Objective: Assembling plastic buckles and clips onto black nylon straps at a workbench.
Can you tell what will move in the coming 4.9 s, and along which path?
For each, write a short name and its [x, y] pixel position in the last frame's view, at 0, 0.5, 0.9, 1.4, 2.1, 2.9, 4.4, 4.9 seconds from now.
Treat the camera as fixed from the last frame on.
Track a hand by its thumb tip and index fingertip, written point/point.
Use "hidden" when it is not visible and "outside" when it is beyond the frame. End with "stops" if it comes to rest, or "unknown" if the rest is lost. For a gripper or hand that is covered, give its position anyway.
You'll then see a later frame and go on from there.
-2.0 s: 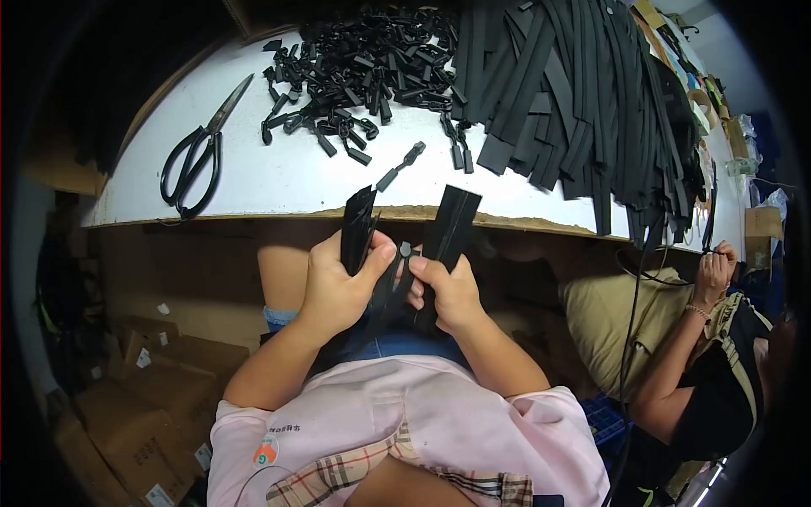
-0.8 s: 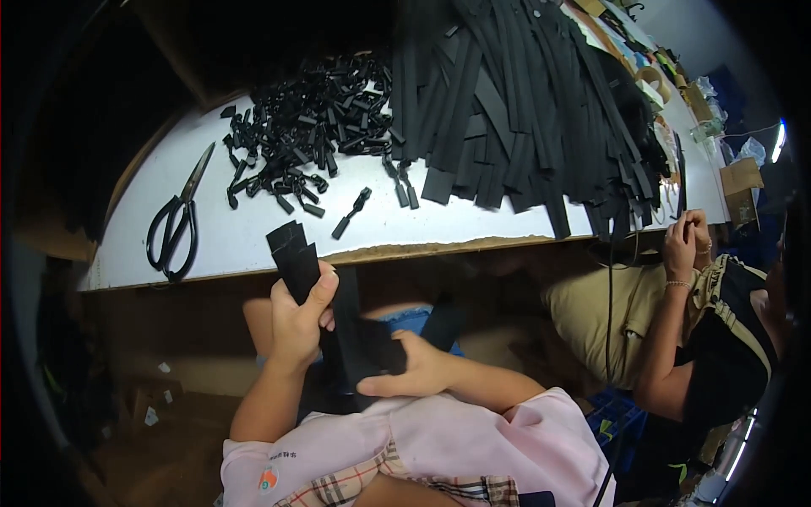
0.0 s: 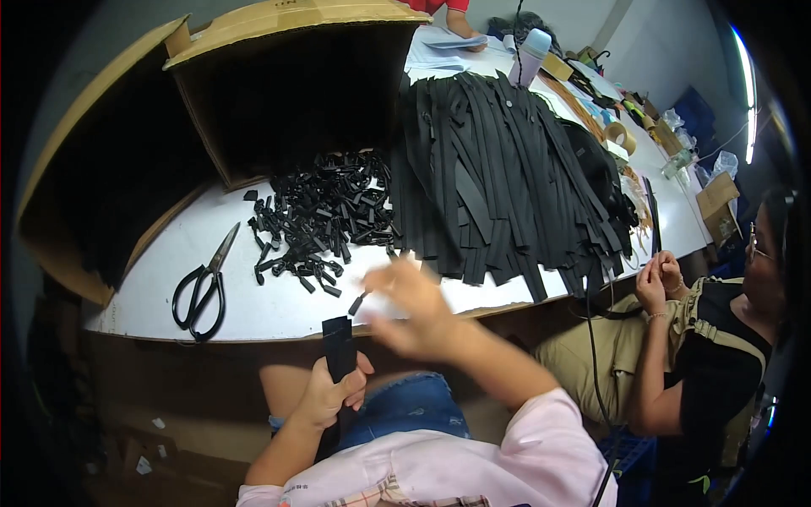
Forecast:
bundle of black zipper straps: [340, 352] [324, 360] [322, 367] [327, 372] [316, 361] [325, 377] [333, 378] [333, 380]
black zipper slider with pull: [360, 299] [360, 299] [360, 299] [360, 299] [360, 299] [359, 370] [370, 385] [370, 384]
left hand: [361, 371]/[367, 372] [343, 367]/[351, 373] [350, 365]/[347, 376] [359, 375]/[357, 375] [344, 360]/[348, 368] [360, 374]/[358, 370] [364, 388]/[365, 376] [369, 386]/[368, 375]
right hand: [370, 314]/[363, 285] [359, 359]/[352, 338] [321, 280]/[343, 222] [362, 374]/[374, 378] [366, 346]/[353, 317] [370, 369]/[362, 357] [377, 387]/[388, 391] [376, 386]/[381, 391]

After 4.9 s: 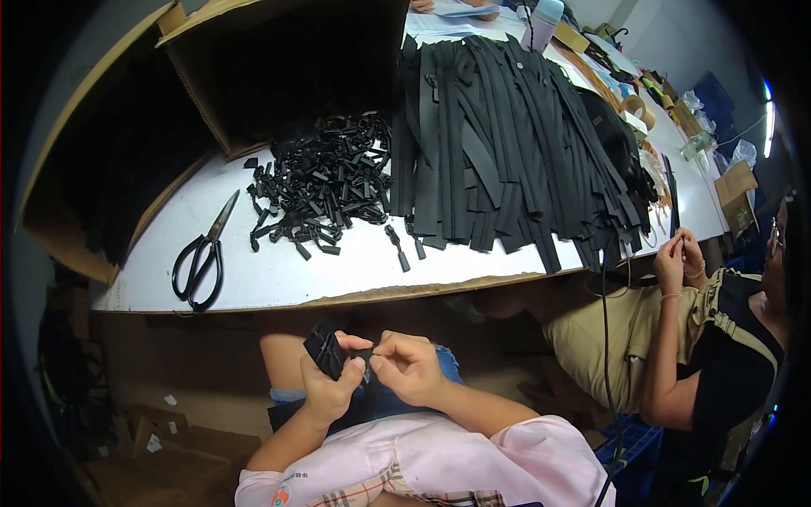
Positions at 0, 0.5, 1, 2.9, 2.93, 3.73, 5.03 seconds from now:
bundle of black zipper straps: [327, 351] [325, 352] [328, 315] [330, 324] [329, 324] [329, 321] [340, 334]
small bunch of black zipper straps: hidden hidden [366, 362] [371, 428] [367, 431] [414, 299] [404, 314]
black zipper slider with pull: [365, 356] [371, 355] [374, 322] hidden hidden hidden hidden
black zipper slider with pull: [398, 248] [398, 248] [398, 248] [398, 248] [398, 248] [376, 317] [376, 346]
left hand: [364, 358]/[364, 347] [367, 362]/[365, 339] [365, 324]/[361, 327] [354, 328]/[361, 343] [353, 327]/[360, 341] [369, 331]/[369, 323] [368, 352]/[373, 335]
right hand: [372, 359]/[378, 364] [378, 356]/[384, 374] [382, 327]/[383, 341] [359, 400]/[370, 394] [359, 388]/[368, 381] [391, 317]/[391, 312] [385, 350]/[394, 351]

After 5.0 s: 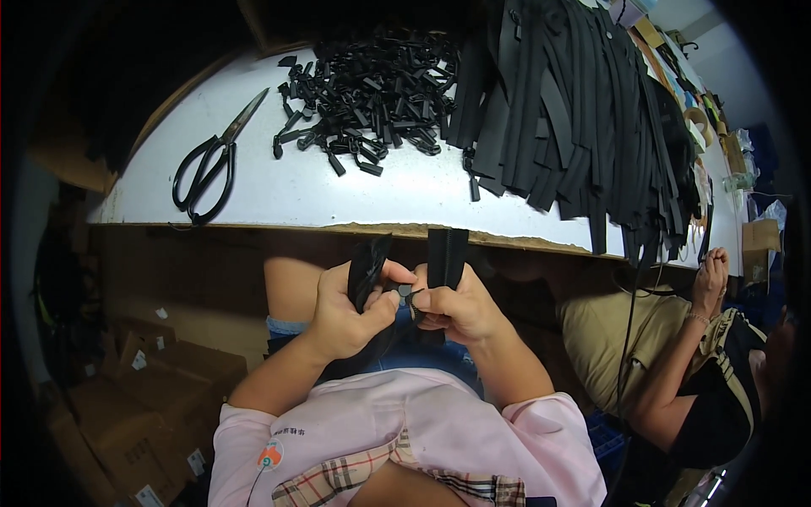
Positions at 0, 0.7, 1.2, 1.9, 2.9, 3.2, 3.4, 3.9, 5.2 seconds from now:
bundle of black zipper straps: [366, 270] [366, 272] [358, 247] [371, 239] [374, 258] [369, 263] [368, 255] [363, 257] [371, 285]
small bunch of black zipper straps: [446, 260] [448, 282] [447, 278] [452, 266] [459, 295] [429, 322] [375, 382] [455, 161] [446, 311]
black zipper slider with pull: [405, 292] [410, 281] [408, 271] hidden hidden hidden hidden hidden hidden
black zipper slider with pull: [473, 184] [473, 184] [473, 184] [473, 184] [473, 184] [473, 184] [473, 184] [454, 180] hidden
left hand: [395, 297]/[405, 278] [399, 287]/[403, 267] [395, 270]/[398, 263] [405, 244]/[398, 246] [399, 282]/[404, 280] [395, 276]/[398, 296] [390, 259]/[390, 281] [394, 276]/[397, 269] [405, 297]/[404, 281]
right hand: [416, 298]/[426, 301] [410, 293]/[406, 294] [415, 282]/[412, 298] [422, 252]/[415, 262] [413, 291]/[421, 275] [398, 311]/[408, 306] [384, 330]/[389, 321] [451, 185]/[463, 177] [419, 300]/[406, 276]

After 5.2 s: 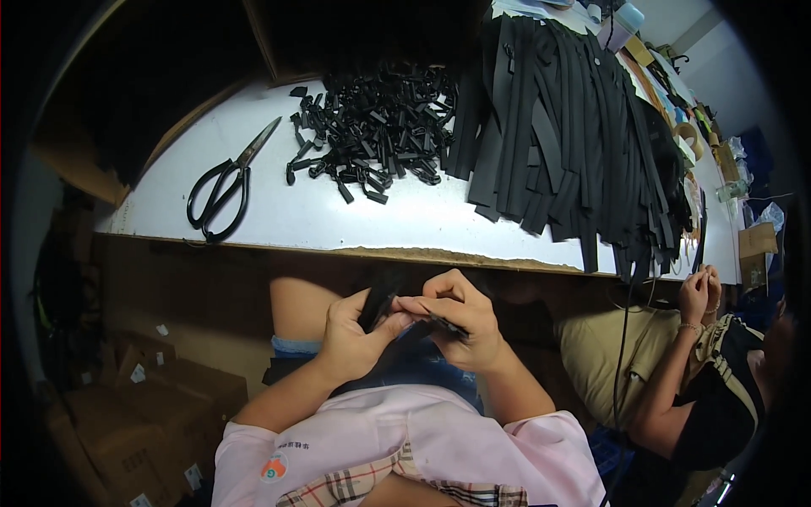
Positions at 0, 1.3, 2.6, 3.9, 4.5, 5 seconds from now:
bundle of black zipper straps: [376, 304] [378, 308] [372, 271] [358, 278] [352, 295] [367, 306]
small bunch of black zipper straps: [446, 327] [457, 310] [420, 332] [415, 187] [447, 284] [439, 328]
left hand: [408, 315]/[407, 300] [408, 327]/[412, 303] [411, 292]/[405, 298] [387, 286]/[391, 287] [397, 304]/[396, 296] [397, 316]/[397, 309]
right hand: [421, 318]/[409, 295] [425, 327]/[420, 330] [399, 350]/[395, 330] [435, 207]/[437, 185] [410, 299]/[404, 286] [419, 319]/[413, 298]

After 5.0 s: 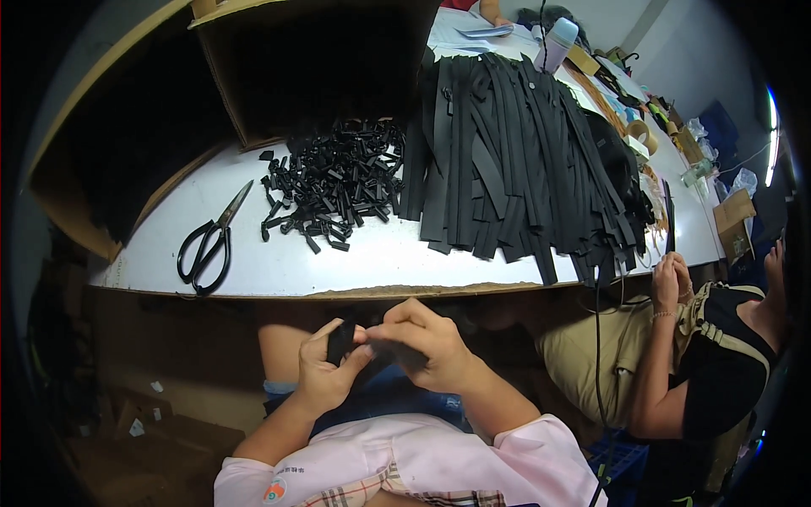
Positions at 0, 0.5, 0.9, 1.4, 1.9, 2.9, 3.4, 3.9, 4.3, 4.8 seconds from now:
bundle of black zipper straps: [341, 341] [320, 325] [329, 324] [338, 331] [344, 338] [328, 314] [342, 330] [331, 322] [316, 326] [316, 332]
small bunch of black zipper straps: [405, 352] [412, 325] [407, 327] [405, 346] [418, 332] [393, 377] [421, 325] [353, 401] [317, 228] [405, 271]
black zipper slider with pull: [366, 331] [365, 335] [369, 343] [370, 337] [383, 336] hidden hidden hidden hidden hidden
left hand: [369, 347]/[368, 341] [358, 337]/[354, 317] [361, 346]/[367, 327] [368, 343]/[371, 325] [375, 345]/[378, 330] [357, 325]/[362, 335] [369, 340]/[374, 335] [351, 321]/[358, 338] [340, 327]/[347, 326] [352, 336]/[351, 324]
right hand: [387, 346]/[378, 328] [379, 344]/[375, 341] [384, 348]/[387, 350] [379, 344]/[379, 341] [383, 338]/[386, 345] [371, 388]/[374, 381] [385, 342]/[388, 340] [360, 374]/[358, 366] [343, 241]/[345, 228] [368, 296]/[379, 282]

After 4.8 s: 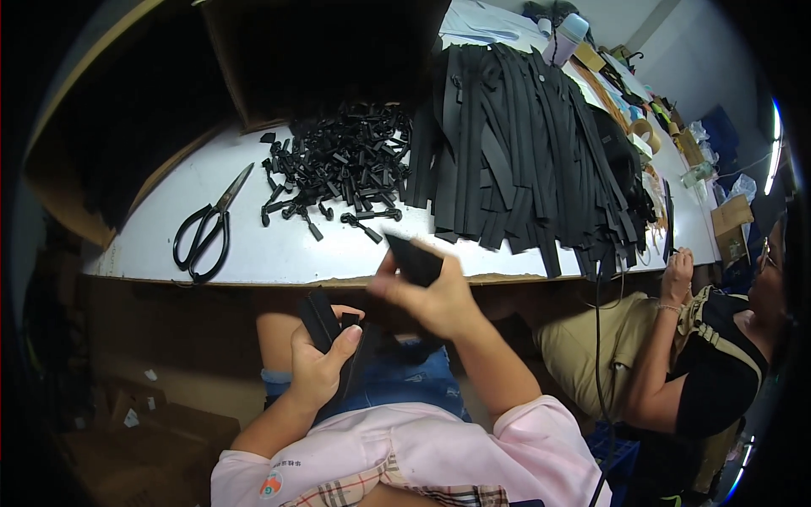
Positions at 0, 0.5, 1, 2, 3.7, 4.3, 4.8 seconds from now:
bundle of black zipper straps: [321, 322] [340, 323] [342, 325] [334, 319] [346, 312] [359, 349] hidden
small bunch of black zipper straps: [413, 260] [420, 312] [401, 333] [426, 320] [420, 331] [429, 330] [326, 207]
left hand: [358, 327]/[356, 314] [377, 332]/[376, 326] [374, 337]/[371, 328] [376, 339]/[378, 322] [382, 316]/[379, 317] [388, 336]/[389, 335] [336, 308]/[336, 303]
right hand: [376, 285]/[387, 270] [383, 324]/[392, 312] [393, 337]/[377, 321] [391, 334]/[390, 338] [386, 347]/[389, 336] [396, 340]/[405, 344] [353, 237]/[357, 219]

